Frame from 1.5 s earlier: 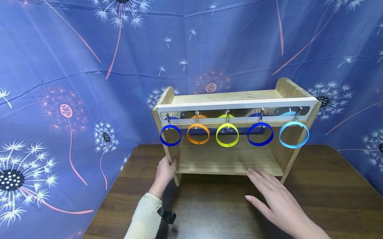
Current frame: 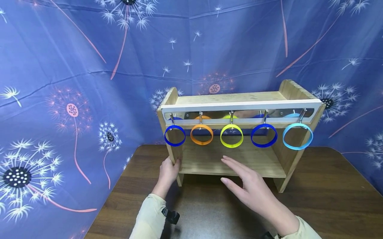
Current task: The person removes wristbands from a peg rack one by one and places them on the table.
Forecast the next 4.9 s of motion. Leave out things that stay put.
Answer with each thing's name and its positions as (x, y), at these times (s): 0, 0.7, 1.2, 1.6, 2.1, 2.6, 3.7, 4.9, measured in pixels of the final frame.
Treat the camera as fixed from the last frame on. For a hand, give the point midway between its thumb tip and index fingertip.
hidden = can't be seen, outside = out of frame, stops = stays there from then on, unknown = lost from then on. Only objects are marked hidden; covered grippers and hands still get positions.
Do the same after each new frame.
right hand: (226, 171) (214, 164) (202, 157) (195, 152) (189, 148) (187, 146) (182, 146) (186, 143)

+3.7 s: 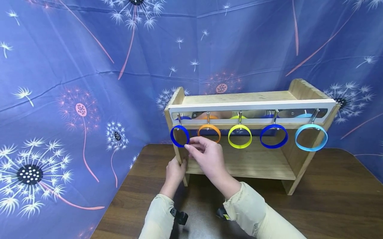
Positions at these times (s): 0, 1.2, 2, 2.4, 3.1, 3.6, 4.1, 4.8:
dark blue wristband: (180, 136) (180, 140) (190, 155) (198, 164) (203, 181) (201, 192) (198, 201) (198, 205)
right hand: (189, 146) (193, 143) (204, 158) (210, 167) (216, 183) (213, 194) (208, 201) (208, 207)

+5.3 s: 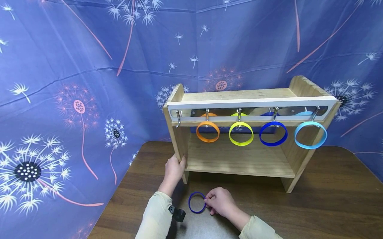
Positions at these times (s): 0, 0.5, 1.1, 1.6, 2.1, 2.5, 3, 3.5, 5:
right hand: (208, 204) (210, 202) (210, 189) (213, 175) (214, 162) (217, 153) (220, 145) (217, 144) (220, 142)

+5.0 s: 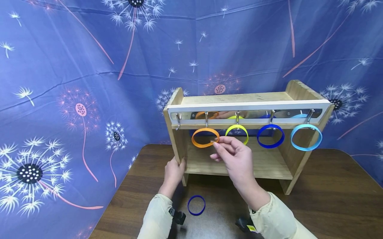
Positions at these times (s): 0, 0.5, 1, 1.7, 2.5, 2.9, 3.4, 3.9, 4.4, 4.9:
orange wristband: (205, 138) (205, 139) (205, 149) (210, 158) (216, 169) (216, 174) (218, 181) (218, 188) (217, 194) (214, 203)
right hand: (219, 143) (219, 146) (218, 155) (223, 163) (229, 172) (230, 177) (230, 185) (231, 192) (229, 198) (226, 205)

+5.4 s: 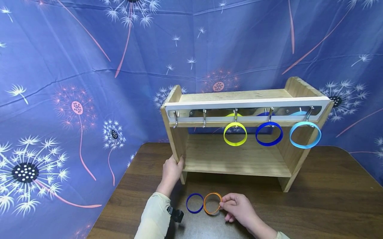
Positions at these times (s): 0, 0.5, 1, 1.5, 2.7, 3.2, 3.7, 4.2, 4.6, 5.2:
right hand: (224, 206) (225, 209) (225, 209) (225, 210) (232, 185) (238, 176) (243, 166) (245, 155) (243, 153) (243, 152)

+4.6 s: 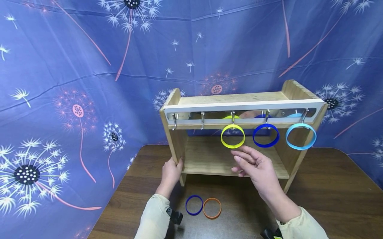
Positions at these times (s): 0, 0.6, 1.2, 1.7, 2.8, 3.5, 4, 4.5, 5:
yellow wristband: (233, 136) (231, 137) (231, 137) (232, 137) (230, 145) (231, 152) (232, 157) (232, 166) (233, 173)
right hand: (241, 154) (240, 154) (240, 152) (243, 150) (243, 157) (244, 163) (245, 169) (246, 178) (247, 184)

